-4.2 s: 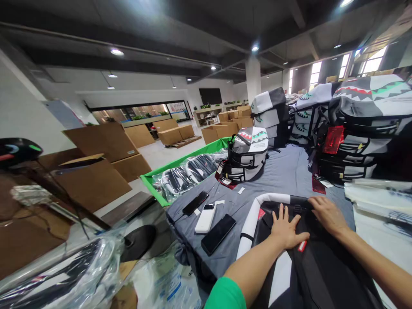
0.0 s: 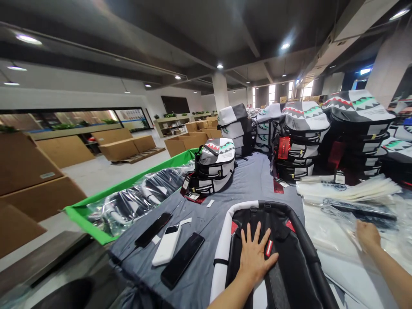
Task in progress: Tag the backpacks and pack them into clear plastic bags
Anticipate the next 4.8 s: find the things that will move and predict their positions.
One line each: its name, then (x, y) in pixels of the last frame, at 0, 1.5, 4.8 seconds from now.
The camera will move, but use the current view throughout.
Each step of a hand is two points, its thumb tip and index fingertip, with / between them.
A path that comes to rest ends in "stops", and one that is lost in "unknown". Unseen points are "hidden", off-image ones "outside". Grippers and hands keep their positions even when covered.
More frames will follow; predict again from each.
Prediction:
black and white backpack: (270, 262) (271, 298) (271, 298)
clear plastic bag: (360, 225) (333, 256) hidden
left hand: (277, 254)/(270, 229) (259, 226)/(265, 223) unknown
right hand: (349, 210)/(350, 224) (279, 239)/(278, 231) unknown

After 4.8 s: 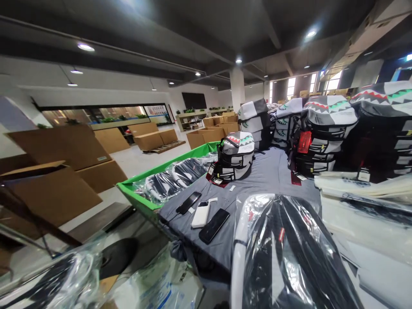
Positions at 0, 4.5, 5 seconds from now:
clear plastic bag: hidden (287, 236) (293, 245)

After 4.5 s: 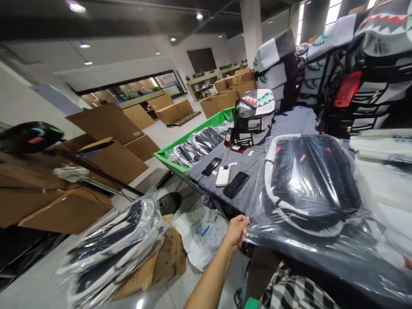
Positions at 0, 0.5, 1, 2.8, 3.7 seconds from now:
clear plastic bag: (309, 197) (315, 206) (316, 196) (306, 193) (310, 194)
left hand: (248, 216)/(248, 225) (247, 231)/(254, 229) (249, 202)/(250, 208) (301, 214)/(291, 221) (300, 216)/(295, 222)

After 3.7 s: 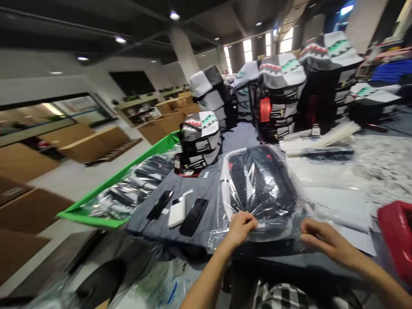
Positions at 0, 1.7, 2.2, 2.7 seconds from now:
left hand: (256, 222)/(254, 230) (242, 231)/(238, 234) (241, 224)/(239, 229) (242, 225)/(239, 227)

